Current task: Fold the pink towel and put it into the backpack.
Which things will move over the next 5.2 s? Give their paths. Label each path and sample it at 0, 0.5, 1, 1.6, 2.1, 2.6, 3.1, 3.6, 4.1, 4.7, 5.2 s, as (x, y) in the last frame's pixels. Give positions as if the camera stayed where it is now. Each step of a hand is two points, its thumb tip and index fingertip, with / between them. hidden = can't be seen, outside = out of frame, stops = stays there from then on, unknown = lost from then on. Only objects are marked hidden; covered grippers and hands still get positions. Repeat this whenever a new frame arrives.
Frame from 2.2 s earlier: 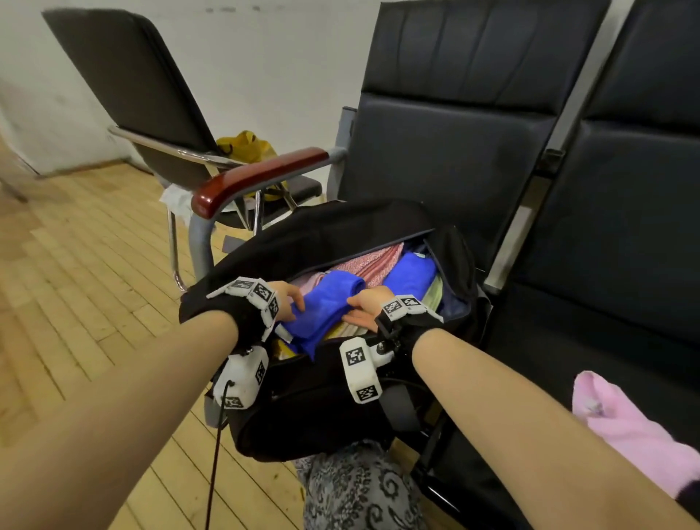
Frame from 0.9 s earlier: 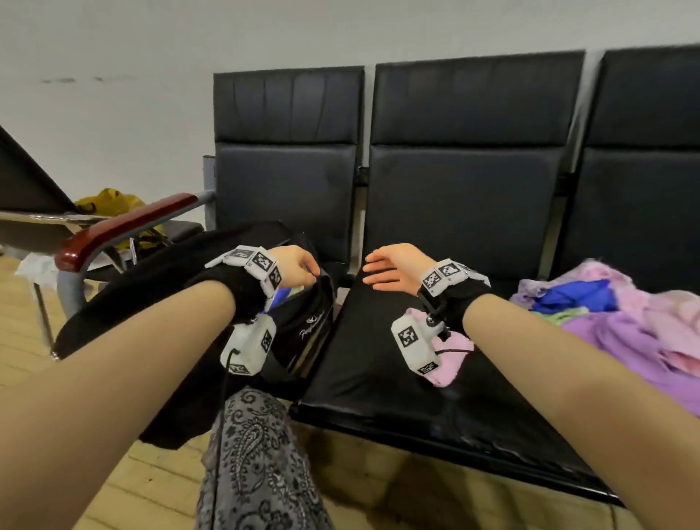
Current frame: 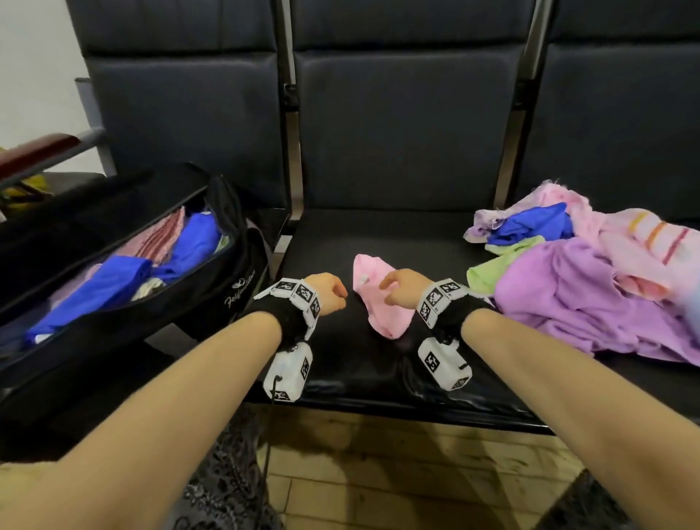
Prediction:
small plain pink towel: (381, 297) (379, 299) (410, 274) (392, 226) (399, 349) (394, 339) (392, 331) (395, 333) (391, 303) (386, 334) (385, 332)
left hand: (343, 302)/(346, 295) (364, 322)/(360, 293) (352, 274)/(353, 282) (312, 192)/(326, 176) (322, 341)/(323, 347) (334, 331)/(321, 331) (325, 301)/(320, 301) (323, 314)/(328, 299) (315, 267)/(315, 260) (310, 341)/(317, 342) (321, 340)/(319, 340)
right hand: (388, 302)/(379, 291) (383, 295)/(401, 292) (432, 202)/(434, 210) (495, 169)/(487, 179) (478, 342)/(476, 339) (461, 322)/(463, 324) (461, 312)/(465, 311) (459, 318)/(460, 315) (481, 281)/(466, 279) (477, 355)/(463, 353) (463, 317)/(463, 333)

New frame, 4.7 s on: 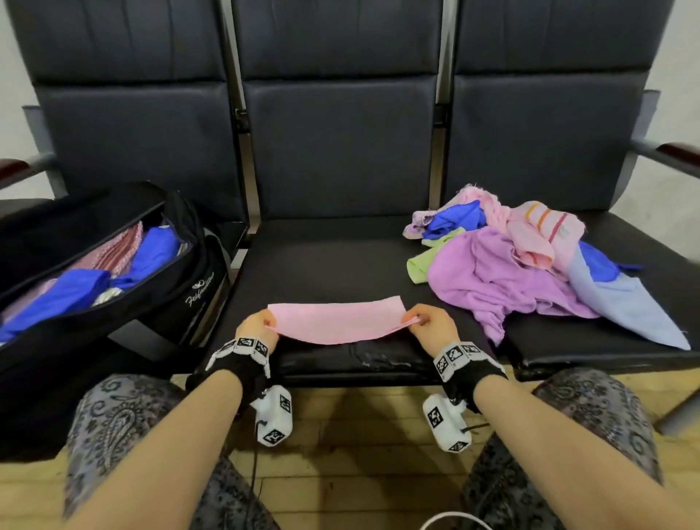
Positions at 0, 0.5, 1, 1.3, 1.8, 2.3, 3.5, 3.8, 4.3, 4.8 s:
small plain pink towel: (338, 320) (337, 318) (329, 313) (340, 315) (356, 308) (359, 307) (368, 300) (351, 279) (345, 325) (342, 322)
left hand: (269, 332)/(275, 332) (279, 330)/(277, 330) (266, 316)/(251, 315) (294, 293)/(296, 289) (398, 309)/(396, 308) (392, 313)/(394, 312) (339, 299)/(335, 299) (318, 253)/(318, 263) (311, 323)/(308, 319) (310, 314)/(304, 326)
right hand: (416, 329)/(403, 327) (400, 296)/(401, 310) (397, 323)/(399, 317) (398, 321)/(396, 309) (399, 320)/(404, 313) (399, 316)/(404, 305) (391, 295)/(398, 292) (376, 257)/(376, 255) (370, 338)/(367, 329) (369, 310)/(382, 318)

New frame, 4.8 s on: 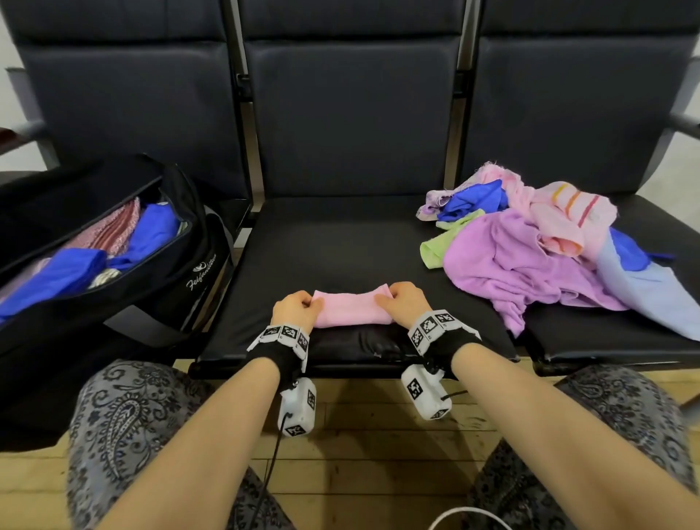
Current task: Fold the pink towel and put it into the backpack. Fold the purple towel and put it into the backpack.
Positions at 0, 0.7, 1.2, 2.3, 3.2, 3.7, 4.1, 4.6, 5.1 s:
small plain pink towel: (352, 308) (354, 310) (275, 259) (154, 230) (152, 240) (144, 233) (137, 227) stops
purple towel: (514, 263) (514, 263) (514, 263) (514, 263) (514, 263) (514, 263) (514, 263) (497, 258) (515, 257)
left hand: (318, 299)/(312, 312) (334, 306)/(322, 308) (250, 221)/(240, 213) (117, 235)/(124, 231) (102, 238)/(117, 237) (174, 159)/(180, 168) (361, 164)/(367, 163) (442, 235)/(442, 231) (475, 267)/(470, 271)
right hand: (380, 296)/(394, 306) (383, 301)/(383, 278) (254, 240)/(262, 238) (135, 205)/(142, 207) (130, 179)/(127, 193) (219, 96)/(214, 120) (413, 143)/(411, 155) (514, 240)/(527, 226) (525, 217)/(525, 222)

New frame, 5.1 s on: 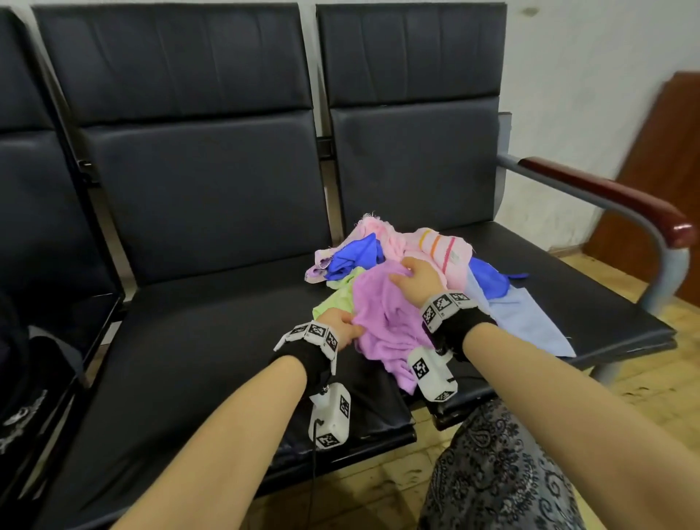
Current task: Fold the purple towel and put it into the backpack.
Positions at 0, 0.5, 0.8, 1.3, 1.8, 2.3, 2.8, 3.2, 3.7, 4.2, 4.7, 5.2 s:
purple towel: (388, 317) (303, 272) (231, 311) (267, 376) (275, 374) (251, 366) stops
left hand: (360, 329)/(357, 335) (186, 242)/(197, 246) (76, 289)/(93, 294) (200, 421)/(194, 415) (192, 412)/(193, 416) (200, 403)/(179, 415) (181, 419)/(197, 417) (207, 422)/(214, 412) (195, 392)/(193, 427) (232, 385)/(231, 386) (219, 385)/(218, 374) (242, 401)/(244, 397)
right hand: (394, 272)/(394, 277) (349, 206)/(362, 215) (218, 220)/(230, 230) (277, 349)/(273, 350) (329, 418)/(343, 389) (264, 375)/(265, 376) (264, 383)/(275, 363) (273, 383)/(279, 386) (258, 392)/(263, 390) (259, 385)/(261, 378) (255, 394)/(253, 404) (263, 381)/(253, 396)

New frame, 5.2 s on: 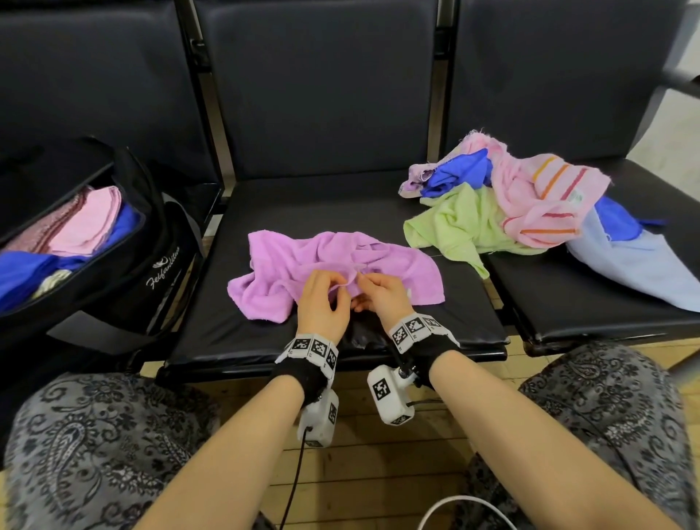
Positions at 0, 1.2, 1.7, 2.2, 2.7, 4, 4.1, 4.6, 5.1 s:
purple towel: (335, 266) (334, 267) (362, 244) (365, 219) (353, 190) (292, 102) (292, 98) (319, 304) (331, 304)
left hand: (340, 289)/(342, 286) (330, 279)/(338, 273) (340, 227)/(326, 243) (300, 265)/(279, 249) (157, 104)/(164, 105) outside outside (182, 274)/(191, 275) (330, 275)/(326, 241)
right hand: (358, 277)/(350, 287) (350, 282)/(346, 291) (378, 159)/(371, 169) (412, 7)/(397, 22) outside/(482, 11) outside (466, 6)/(473, 7) (416, 261)/(424, 270) (373, 272)/(378, 278)

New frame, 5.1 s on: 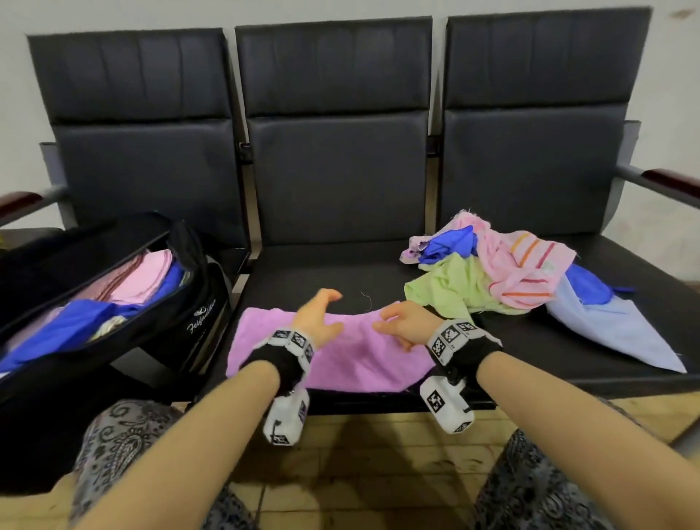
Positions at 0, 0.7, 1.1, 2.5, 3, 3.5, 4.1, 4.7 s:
purple towel: (339, 352) (325, 344) (325, 348) (323, 357) (326, 354) (325, 357) (330, 352) (332, 340)
left hand: (339, 326)/(337, 298) (360, 336)/(358, 337) (354, 350)/(350, 352) (342, 361)/(341, 365) (341, 360)/(339, 363) (343, 359)/(343, 362) (342, 320)/(339, 317) (336, 281)/(330, 278)
right hand: (376, 324)/(380, 330) (409, 338)/(420, 339) (397, 349)/(415, 350) (378, 338)/(394, 338) (400, 338)/(405, 334) (395, 340)/(411, 342) (374, 288)/(382, 298) (345, 279)/(349, 275)

